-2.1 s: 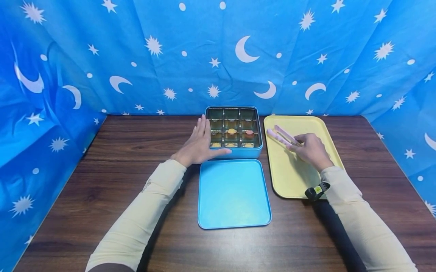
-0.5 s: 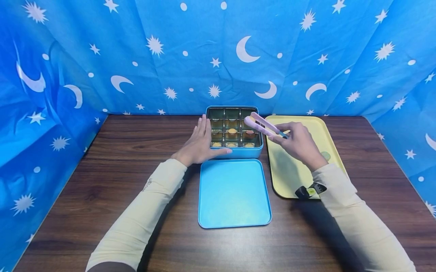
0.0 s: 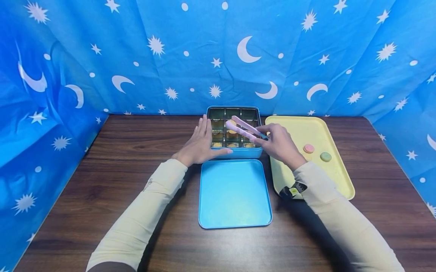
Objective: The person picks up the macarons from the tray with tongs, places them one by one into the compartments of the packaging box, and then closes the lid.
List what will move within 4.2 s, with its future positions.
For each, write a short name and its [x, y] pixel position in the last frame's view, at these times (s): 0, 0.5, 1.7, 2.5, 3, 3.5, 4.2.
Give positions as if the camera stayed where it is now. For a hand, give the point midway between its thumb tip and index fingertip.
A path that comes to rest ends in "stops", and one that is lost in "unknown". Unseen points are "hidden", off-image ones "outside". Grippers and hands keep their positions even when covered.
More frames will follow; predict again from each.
pink-tipped metal tongs: [245, 131] [235, 129] [236, 127] [292, 126] [320, 145] [325, 155] [324, 155]
green macaron: [236, 125] [225, 125] [217, 131] stops
right hand: [244, 135] [231, 135] [231, 132] [287, 133] [315, 150] [320, 159] [318, 160]

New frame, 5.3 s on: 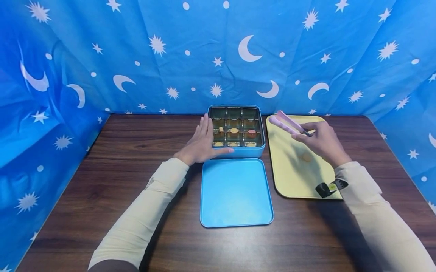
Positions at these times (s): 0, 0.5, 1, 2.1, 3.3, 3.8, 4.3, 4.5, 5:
pink-tipped metal tongs: [290, 125] [273, 118] [263, 117] [302, 134] [320, 165] [319, 161] [303, 145] [292, 134] [265, 121]
pink macaron: [279, 119] [263, 113] [255, 112] [249, 119] stops
yellow macaron: [307, 157] [307, 157] [307, 157] [307, 157] [307, 157] [308, 153] [292, 137] [282, 127] [256, 116]
right hand: [285, 133] [267, 125] [258, 123] [298, 140] [316, 170] [314, 165] [298, 150] [288, 141] [262, 128]

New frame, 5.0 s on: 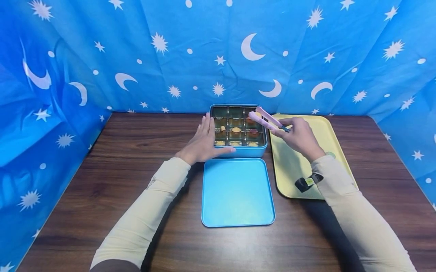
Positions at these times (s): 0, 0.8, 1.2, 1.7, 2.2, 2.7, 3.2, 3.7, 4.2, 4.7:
pink-tipped metal tongs: [268, 121] [250, 115] [253, 113] [277, 113] [318, 134] [339, 157] [342, 163] [342, 163] [332, 157] [309, 147]
yellow macaron: [258, 116] [241, 110] [235, 118] stops
green macaron: [330, 156] [330, 156] [330, 156] [330, 156] [330, 156] [330, 156] [330, 156] [332, 155] [323, 149] [298, 139]
right hand: [264, 128] [245, 122] [248, 120] [274, 120] [315, 142] [333, 160] [336, 168] [336, 169] [328, 163] [305, 153]

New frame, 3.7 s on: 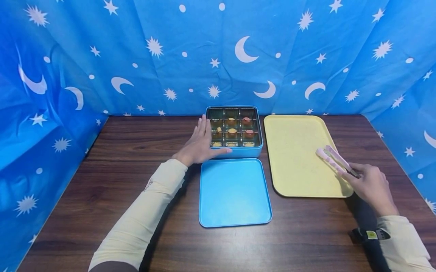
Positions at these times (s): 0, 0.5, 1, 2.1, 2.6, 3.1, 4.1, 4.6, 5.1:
pink-tipped metal tongs: [336, 162] [326, 156] [303, 146] [247, 119] [231, 116] [227, 115] [256, 114] [294, 123] [328, 134]
green macaron: [326, 153] [317, 148] [292, 138] [238, 114] [223, 111] [219, 111] [216, 119] stops
right hand: [330, 167] [322, 161] [300, 152] [245, 125] [228, 123] [223, 123] [253, 121] [290, 130] [322, 140]

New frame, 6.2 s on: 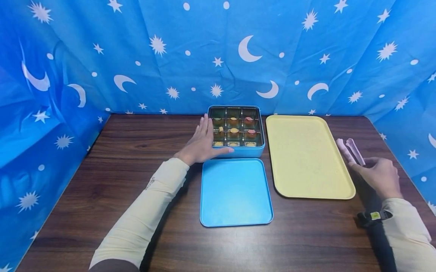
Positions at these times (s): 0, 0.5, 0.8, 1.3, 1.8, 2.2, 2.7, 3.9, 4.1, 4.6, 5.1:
blue square box lid: [236, 192] [236, 192] [236, 192] [236, 192] [236, 192] [236, 192] [235, 191] [239, 176] [240, 165] [244, 130] [248, 114]
left hand: [212, 133] [212, 132] [206, 128] [193, 150] [194, 174] [195, 182] [196, 185] [193, 169] [193, 158] [197, 128] [204, 118]
right hand: [345, 163] [344, 164] [347, 162] [318, 164] [276, 173] [259, 179] [254, 181] [264, 167] [267, 156] [269, 128] [269, 112]

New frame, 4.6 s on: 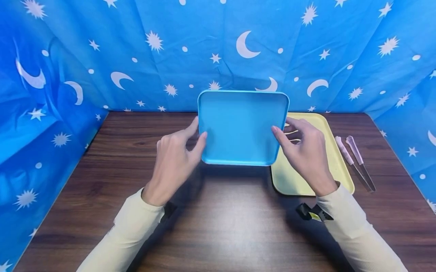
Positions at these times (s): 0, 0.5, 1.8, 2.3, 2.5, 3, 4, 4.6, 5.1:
blue square box lid: [242, 128] [245, 111] [239, 111] [238, 116] [219, 125] [194, 136] [199, 138] [199, 133] [221, 119]
left hand: [194, 126] [201, 116] [204, 122] [204, 125] [217, 128] [222, 127] [176, 126] [163, 131] [185, 115]
right hand: [266, 125] [267, 110] [255, 118] [250, 124] [241, 129] [227, 131] [217, 139] [219, 135] [239, 125]

